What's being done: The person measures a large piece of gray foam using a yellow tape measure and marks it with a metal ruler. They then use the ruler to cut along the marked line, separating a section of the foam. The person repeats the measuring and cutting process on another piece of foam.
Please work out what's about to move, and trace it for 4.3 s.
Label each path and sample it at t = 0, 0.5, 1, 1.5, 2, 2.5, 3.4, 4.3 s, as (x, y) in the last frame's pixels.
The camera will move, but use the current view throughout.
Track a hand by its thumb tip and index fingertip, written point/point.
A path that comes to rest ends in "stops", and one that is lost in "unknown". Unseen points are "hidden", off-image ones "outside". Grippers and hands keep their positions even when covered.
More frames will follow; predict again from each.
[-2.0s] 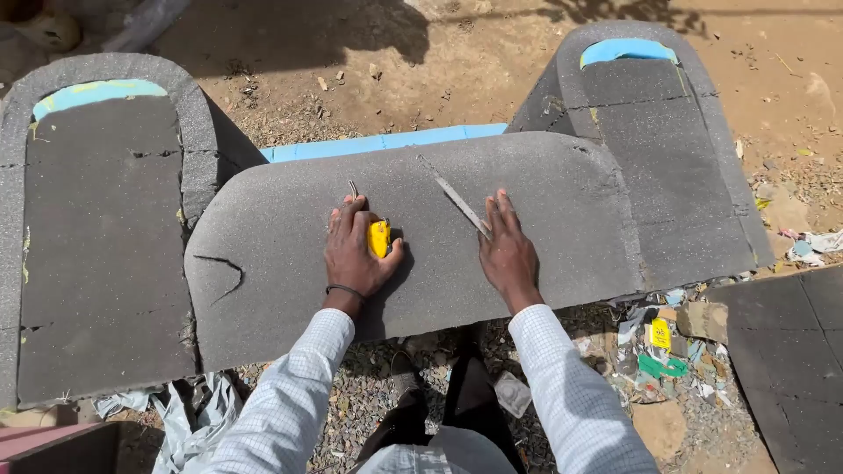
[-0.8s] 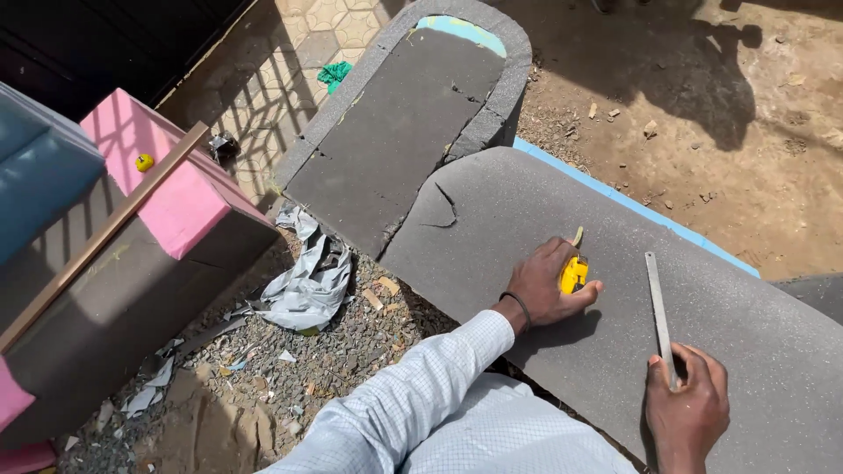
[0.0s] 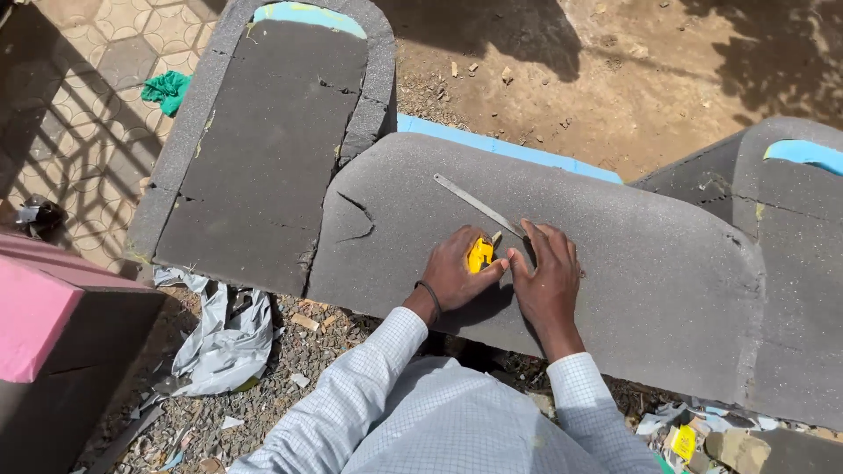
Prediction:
yellow tape measure: (479, 254) (537, 310) (555, 315) (548, 315) (535, 320) (621, 333) (643, 343) (634, 321)
thin metal ruler blade: (479, 205) (506, 231) stops
left hand: (509, 264)/(490, 242) (563, 330)/(533, 313) (569, 329)/(552, 316) (557, 323)/(548, 320) (557, 331)/(545, 326) (658, 346)/(649, 341) (677, 353)/(669, 348) (666, 333)/(664, 325)
right hand: (513, 252)/(523, 223) (550, 321)/(546, 300) (634, 330)/(633, 332) (741, 382)/(743, 387) (841, 443)/outside outside outside outside

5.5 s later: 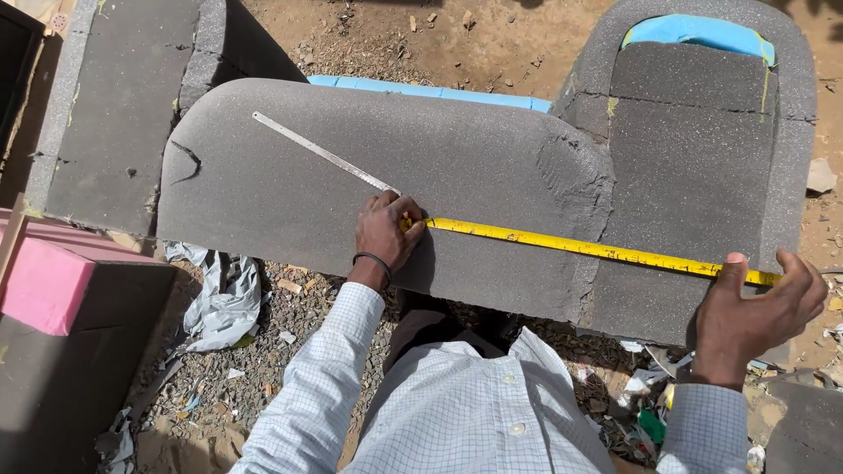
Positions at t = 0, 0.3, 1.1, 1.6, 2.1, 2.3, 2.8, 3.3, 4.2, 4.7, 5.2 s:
yellow tape measure: (407, 222) (409, 223) (429, 224) (381, 225) (197, 191) (194, 188) (183, 184) (168, 183) (195, 182) (34, 182) (33, 177)
left hand: (422, 223)/(416, 220) (422, 226)/(415, 222) (426, 224)/(422, 213) (365, 220)/(377, 212) (187, 181)/(179, 179) (191, 180)/(187, 179) (200, 180)/(191, 178) (203, 180)/(200, 177) (200, 180)/(197, 179) (45, 170)/(40, 167) (55, 163)/(55, 157)
right hand: (739, 256)/(777, 255) (545, 239)/(576, 210) (470, 227)/(489, 222) (463, 227)/(487, 224) (493, 225)/(519, 228) (475, 221)/(501, 226) (457, 226)/(497, 226) (197, 202)/(200, 186) (193, 178)/(199, 180) (201, 176)/(210, 181) (222, 176)/(229, 180)

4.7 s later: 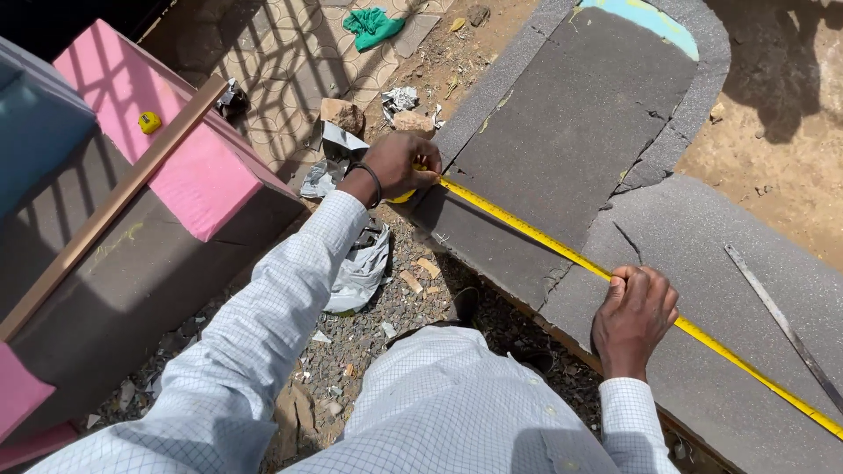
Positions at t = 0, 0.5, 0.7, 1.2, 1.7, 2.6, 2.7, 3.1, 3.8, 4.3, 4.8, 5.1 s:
yellow tape measure: (415, 182) (390, 159) (390, 156) (393, 162) (394, 165) (394, 170) (394, 169) (382, 168) (569, 250) (583, 259) (555, 248) (552, 250)
thin metal ruler blade: (786, 328) (786, 328) (786, 328) (786, 328) (786, 328) (786, 328) (786, 328) (786, 328) (786, 328) (786, 328) (786, 328) (769, 310)
left hand: (437, 177)/(435, 172) (422, 157)/(425, 150) (422, 156)/(426, 151) (420, 161)/(431, 157) (420, 163)/(428, 156) (419, 163)/(426, 159) (420, 161)/(427, 158) (412, 160)/(419, 152) (570, 259)/(574, 251) (577, 262)/(582, 259) (569, 257)/(572, 254) (569, 255)/(571, 252)
right hand: (620, 279)/(618, 283) (626, 280)/(622, 282) (627, 282)/(623, 282) (628, 280)/(626, 281) (627, 281)/(624, 281) (627, 285)/(623, 282) (628, 283)/(624, 282) (620, 277)/(615, 280) (622, 277)/(621, 275) (624, 289)/(632, 276) (777, 314)/(808, 299) (774, 312)/(790, 317)

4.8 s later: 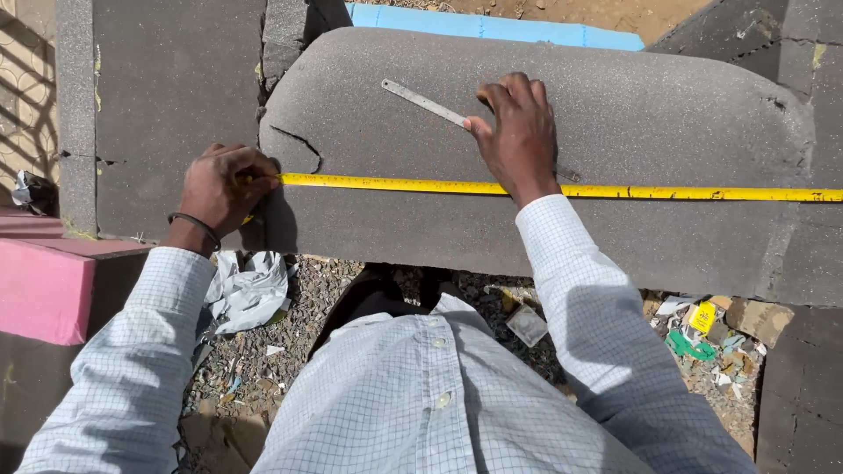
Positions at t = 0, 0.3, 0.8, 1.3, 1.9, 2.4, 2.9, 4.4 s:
yellow tape measure: (246, 182) (246, 185) (251, 183) (251, 198) (257, 204) (258, 205) (258, 205) (244, 195)
thin metal ruler blade: (454, 117) (460, 122) (679, 73) (638, 173) (629, 169) (699, 186) (698, 185) (578, 251)
right hand: (467, 122)/(480, 91) (470, 120)/(484, 117) outside (630, 190)/(630, 190) (628, 196)/(632, 196) (688, 210)/(702, 205) (695, 209)/(692, 211) (575, 298)/(594, 251)

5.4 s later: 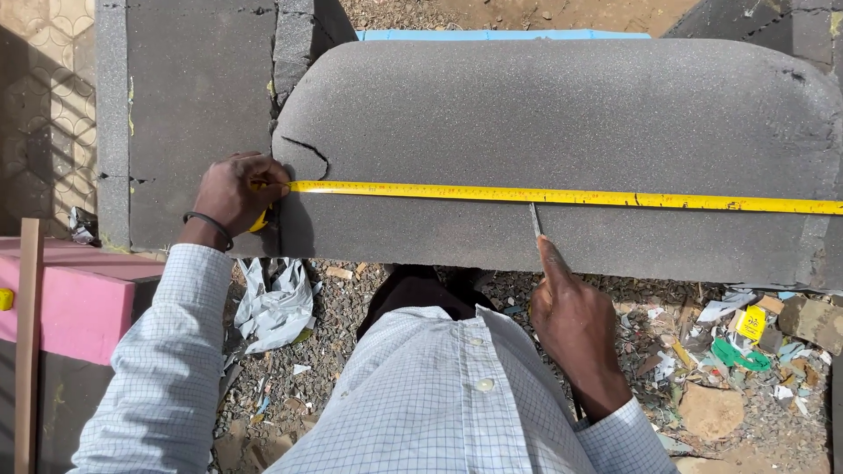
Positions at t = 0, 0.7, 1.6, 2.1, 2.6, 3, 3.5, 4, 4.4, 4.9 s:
yellow tape measure: (259, 204) (260, 204) (262, 204) (268, 205) (265, 191) (268, 188) (265, 196) (301, 178) (301, 170) (299, 166)
thin metal ruler blade: (539, 230) (537, 240) (558, 277) (605, 172) (634, 189) (650, 170) (642, 173) (649, 101) (661, 107) (659, 106)
left hand: (279, 189)/(287, 182) (280, 189)/(286, 183) (283, 185)/(284, 185) (279, 185)/(277, 180) (283, 189)/(283, 183) (283, 193)/(284, 184) (280, 203)/(286, 188) (304, 181)/(311, 169) (327, 169)/(324, 155) (314, 165)/(321, 150)
right hand: (549, 291)/(546, 243) (551, 303)/(546, 254) (564, 318)/(574, 263) (601, 198)/(615, 180) (622, 205)/(617, 181) (629, 199)/(620, 181) (620, 197)/(616, 187) (633, 140)/(622, 138) (641, 129)/(631, 123) (642, 124)/(632, 116)

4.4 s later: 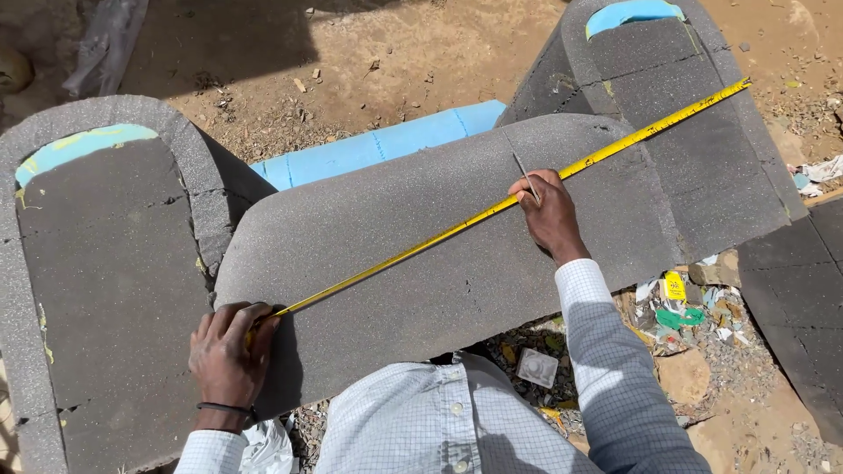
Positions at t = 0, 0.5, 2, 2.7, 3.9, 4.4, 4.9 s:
yellow tape measure: (252, 333) (249, 331) (328, 219) (342, 208) stops
thin metal ruler blade: (527, 178) (525, 177) (561, 228) (542, 214) (540, 196) (495, 234) (494, 234)
left hand: (276, 321)/(268, 309) (262, 322)/(265, 306) (341, 216)/(345, 209) (352, 209)/(353, 203) (359, 206)/(352, 204) stops
right hand: (521, 196)/(512, 194) (520, 193)/(511, 189) (547, 234)/(549, 238) (544, 237)/(536, 237) (548, 214)/(534, 166) (503, 245)/(481, 207) (502, 244)/(483, 207)

